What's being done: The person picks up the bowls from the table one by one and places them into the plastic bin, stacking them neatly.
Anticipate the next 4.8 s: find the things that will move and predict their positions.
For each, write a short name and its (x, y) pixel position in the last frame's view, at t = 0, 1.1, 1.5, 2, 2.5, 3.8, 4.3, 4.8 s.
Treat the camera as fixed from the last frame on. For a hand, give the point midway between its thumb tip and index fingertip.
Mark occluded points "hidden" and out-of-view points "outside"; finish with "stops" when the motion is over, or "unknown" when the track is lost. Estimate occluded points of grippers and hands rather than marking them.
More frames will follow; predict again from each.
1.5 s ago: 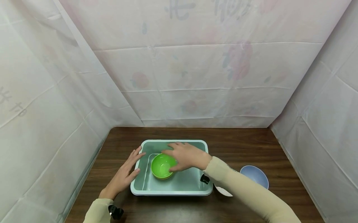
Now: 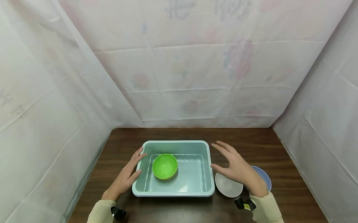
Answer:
white bowl: (229, 184) (229, 184) (229, 184) (229, 184) (229, 184) (227, 182) (228, 179) (230, 175)
right hand: (207, 155) (219, 175) (218, 177) (215, 180) (213, 185) (212, 186) (212, 183) (215, 179)

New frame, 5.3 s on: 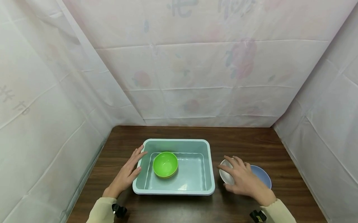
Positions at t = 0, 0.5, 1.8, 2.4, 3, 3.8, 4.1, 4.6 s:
white bowl: (232, 172) (234, 169) (232, 160) (229, 154) (223, 150) (211, 146) (205, 147) (200, 147)
right hand: (216, 175) (217, 173) (216, 163) (213, 158) (207, 155) (195, 152) (190, 151) (184, 152)

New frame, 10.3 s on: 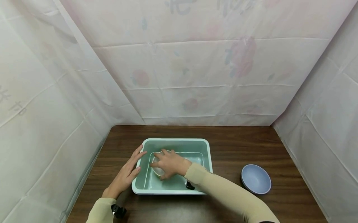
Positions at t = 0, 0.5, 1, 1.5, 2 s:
right hand: (149, 174) (149, 174) (150, 171) (152, 169) (154, 167)

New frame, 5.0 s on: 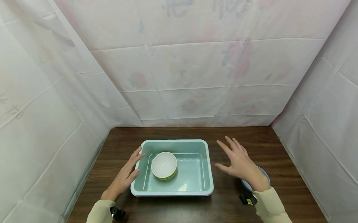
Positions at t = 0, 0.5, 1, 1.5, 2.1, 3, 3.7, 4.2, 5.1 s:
blue bowl: (256, 180) (256, 180) (256, 180) (256, 180) (256, 180) (253, 177) (251, 176) (250, 176) (249, 171)
right hand: (213, 153) (222, 157) (229, 164) (230, 167) (232, 171) (235, 174) (232, 175) (232, 175) (231, 170)

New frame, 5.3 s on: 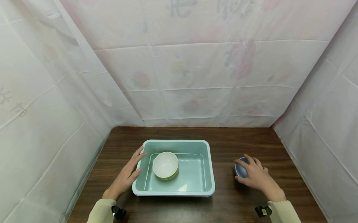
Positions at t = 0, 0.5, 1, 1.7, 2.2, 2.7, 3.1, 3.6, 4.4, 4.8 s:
blue bowl: (249, 170) (247, 168) (244, 166) (238, 160) (235, 159) (231, 154) (228, 151) (221, 148) (217, 145) (214, 144)
right hand: (231, 170) (229, 168) (225, 167) (219, 162) (216, 160) (213, 157) (210, 154) (203, 151) (199, 150) (196, 148)

